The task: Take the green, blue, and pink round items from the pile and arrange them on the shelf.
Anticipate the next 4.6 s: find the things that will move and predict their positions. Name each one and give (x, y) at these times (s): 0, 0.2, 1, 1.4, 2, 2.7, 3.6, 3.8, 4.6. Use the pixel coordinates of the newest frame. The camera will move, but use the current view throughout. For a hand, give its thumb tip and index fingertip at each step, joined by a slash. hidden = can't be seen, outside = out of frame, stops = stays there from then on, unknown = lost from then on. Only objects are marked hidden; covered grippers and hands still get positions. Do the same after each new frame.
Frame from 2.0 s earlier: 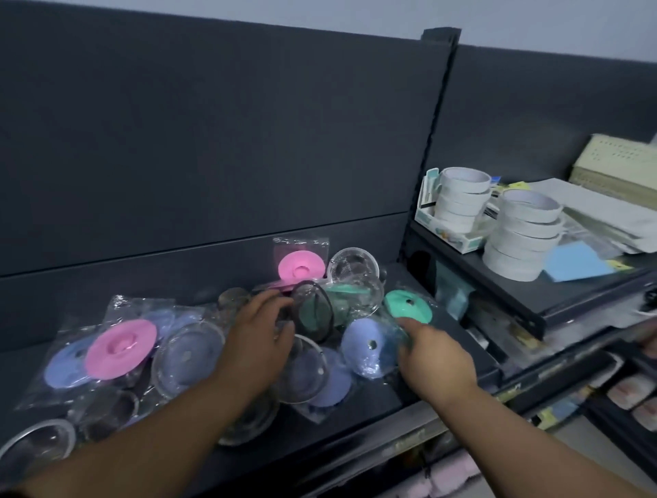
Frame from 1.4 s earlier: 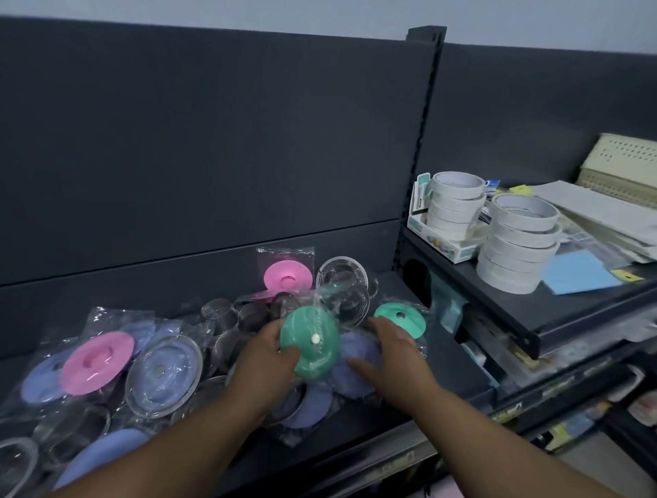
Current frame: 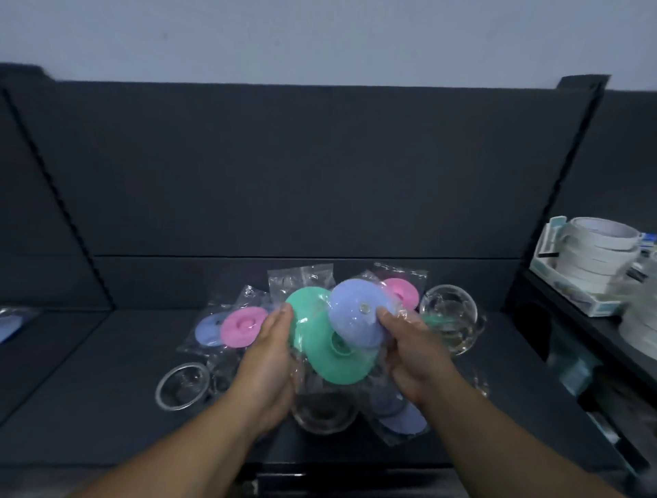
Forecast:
green round drain cover in bag: (311, 316) (255, 326) (282, 309) (270, 300) outside outside outside outside outside
green round drain cover in bag: (341, 352) (282, 386) (307, 362) (297, 350) (69, 380) outside outside outside outside
blue round drain cover in bag: (362, 312) (286, 333) (309, 315) (296, 303) (26, 333) outside outside outside outside
pink round drain cover in bag: (399, 294) (399, 294) (386, 291) (369, 285) (85, 317) outside outside outside outside
left hand: (293, 307)/(302, 301) (273, 334)/(260, 312) (298, 314)/(284, 299) (285, 304)/(270, 292) (17, 338)/(7, 328) outside outside outside outside
right hand: (374, 313)/(369, 305) (300, 329)/(303, 319) (384, 286)/(393, 263) (379, 266)/(372, 268) (106, 317)/(126, 291) outside outside outside outside

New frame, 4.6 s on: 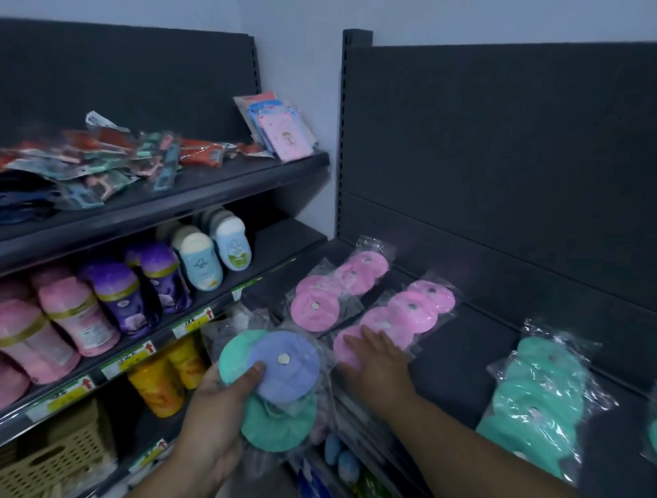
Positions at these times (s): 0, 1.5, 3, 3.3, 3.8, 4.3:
green round drain cover in bag: (248, 359) (490, 465) outside outside stops
green round drain cover in bag: (278, 416) outside outside outside outside outside
blue round drain cover in bag: (283, 366) outside outside outside outside outside
left hand: (263, 362)/(262, 344) (490, 495)/(501, 460) outside outside outside outside
right hand: (339, 358)/(346, 329) outside outside outside outside outside

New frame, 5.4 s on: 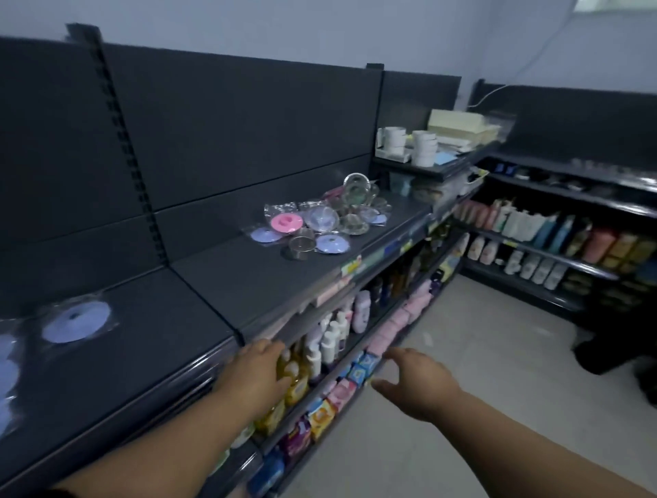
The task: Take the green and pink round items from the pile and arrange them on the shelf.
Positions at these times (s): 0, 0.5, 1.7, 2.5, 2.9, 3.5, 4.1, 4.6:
green round drain cover in bag: hidden hidden (360, 186) (319, 187) (313, 189) (331, 178) (322, 194) (321, 185)
pink round drain cover in bag: (334, 192) (334, 192) (334, 192) (334, 192) (338, 181) (357, 171) (344, 192) (343, 182)
green round drain cover in bag: hidden (358, 195) (358, 195) (358, 195) (358, 195) (358, 195) (356, 193) (356, 147)
left hand: (296, 371)/(288, 338) (354, 276)/(344, 253) (351, 189)/(330, 191) (329, 174)/(323, 174) (321, 175)/(315, 177) (345, 160)/(344, 162) (342, 187)/(331, 181) (339, 176)/(330, 172)
right hand: (369, 377)/(380, 348) (397, 293)/(405, 275) (369, 184)/(363, 180) (345, 176)/(345, 175) (344, 171)/(343, 167) (354, 155)/(352, 149) (365, 192)/(358, 190) (362, 156)/(362, 153)

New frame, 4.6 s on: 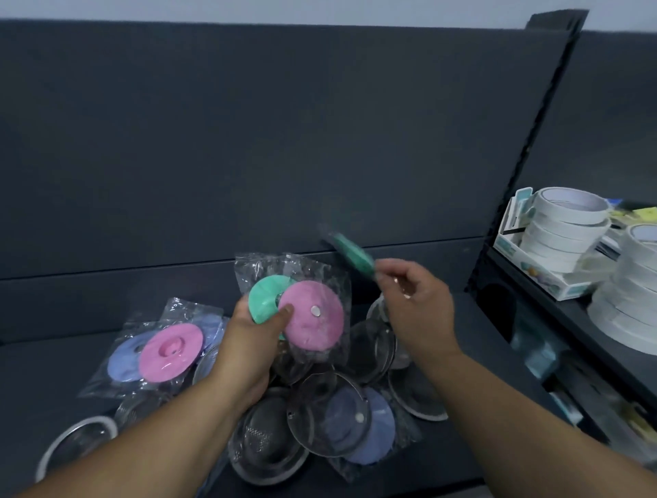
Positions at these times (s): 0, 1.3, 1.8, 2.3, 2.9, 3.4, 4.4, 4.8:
green round drain cover in bag: (272, 300) outside outside outside hidden hidden hidden hidden
pink round drain cover in bag: (311, 315) (7, 397) (16, 401) outside outside hidden hidden hidden
green round drain cover in bag: (352, 254) (35, 349) (40, 356) outside outside hidden hidden hidden
pink round drain cover in bag: (170, 352) (168, 352) (169, 353) (18, 342) outside outside outside outside
left hand: (291, 306)/(281, 286) outside (5, 381)/outside outside outside unknown
right hand: (379, 274)/(375, 268) (162, 352)/(186, 315) (170, 342)/(186, 295) (31, 347)/(9, 351) outside outside unknown

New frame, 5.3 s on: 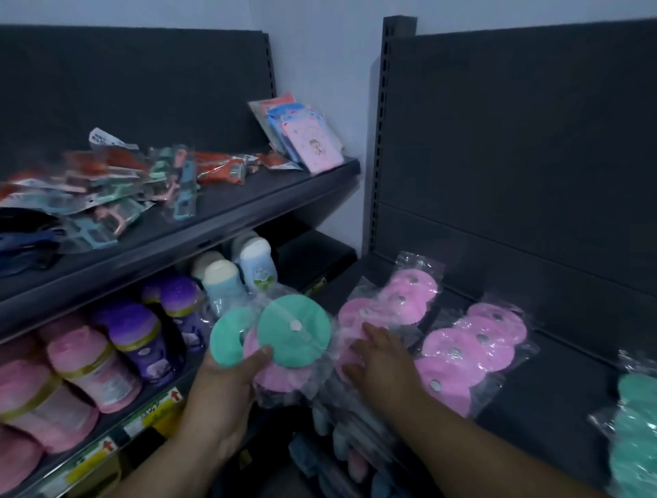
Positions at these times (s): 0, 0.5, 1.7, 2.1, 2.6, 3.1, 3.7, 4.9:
green round drain cover in bag: (235, 337) (252, 288) (313, 296) (315, 297) (415, 382) outside outside outside
pink round drain cover in bag: (280, 372) (283, 325) (410, 392) (420, 387) (430, 384) stops
green round drain cover in bag: (294, 330) (299, 292) (346, 306) (349, 310) (458, 432) outside outside outside
pink round drain cover in bag: (352, 354) (357, 342) (371, 344) stops
left hand: (272, 349)/(260, 319) (279, 305)/(281, 283) (340, 303)/(343, 291) (344, 311)/(348, 295) (448, 418)/(463, 396) outside outside outside
right hand: (344, 360)/(346, 332) (356, 315)/(339, 314) (419, 396)/(431, 391) (433, 395)/(445, 384) (465, 457)/(465, 454) outside outside outside

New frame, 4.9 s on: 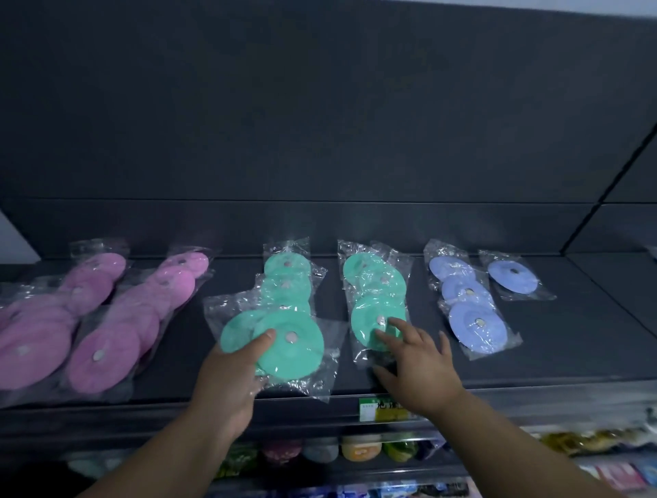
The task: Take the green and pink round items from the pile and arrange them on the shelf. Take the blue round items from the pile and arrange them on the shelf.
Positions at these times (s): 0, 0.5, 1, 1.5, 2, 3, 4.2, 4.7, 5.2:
green round drain cover in bag: (246, 335) (291, 350) (292, 350) (285, 350) (282, 347) hidden hidden hidden hidden
green round drain cover in bag: (288, 345) (352, 346) (383, 343) (378, 339) (384, 342) hidden hidden hidden hidden
left hand: (274, 331)/(267, 319) (292, 328)/(300, 327) (284, 372)/(312, 339) (302, 366)/(312, 338) (394, 381)/(396, 362) outside outside outside outside
right hand: (376, 360)/(375, 329) (364, 354)/(367, 341) (375, 360)/(394, 313) (379, 358)/(376, 317) (447, 375)/(452, 347) outside outside outside outside

